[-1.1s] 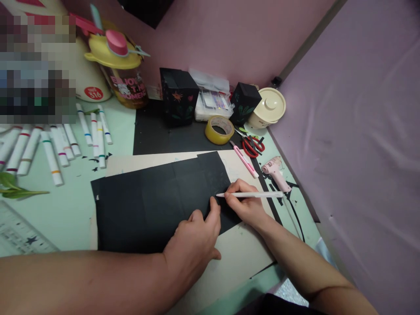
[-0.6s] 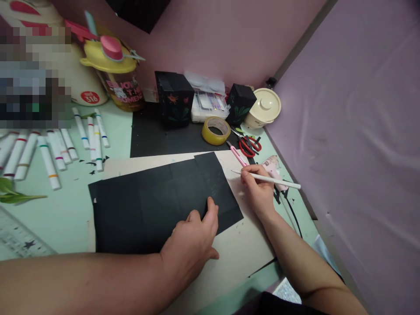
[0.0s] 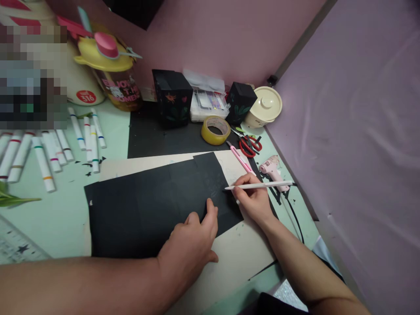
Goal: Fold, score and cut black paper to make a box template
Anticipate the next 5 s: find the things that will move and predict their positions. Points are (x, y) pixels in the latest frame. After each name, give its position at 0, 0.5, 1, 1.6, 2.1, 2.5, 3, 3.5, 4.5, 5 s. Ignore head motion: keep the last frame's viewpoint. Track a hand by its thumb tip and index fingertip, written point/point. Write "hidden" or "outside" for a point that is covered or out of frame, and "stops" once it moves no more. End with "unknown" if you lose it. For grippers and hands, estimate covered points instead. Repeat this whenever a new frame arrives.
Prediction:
white pen: (259, 186) (254, 191) (253, 191) (256, 189) (253, 192) (253, 193) (257, 191) (261, 185) (255, 188) (256, 188)
right hand: (234, 188)/(237, 188) (232, 189)/(233, 193) (231, 190)/(233, 195) (235, 188)/(237, 194) (232, 191)/(234, 197) (231, 193)/(233, 197) (235, 189)/(238, 196) (239, 186)/(241, 191) (236, 187)/(238, 194) (236, 188)/(239, 194)

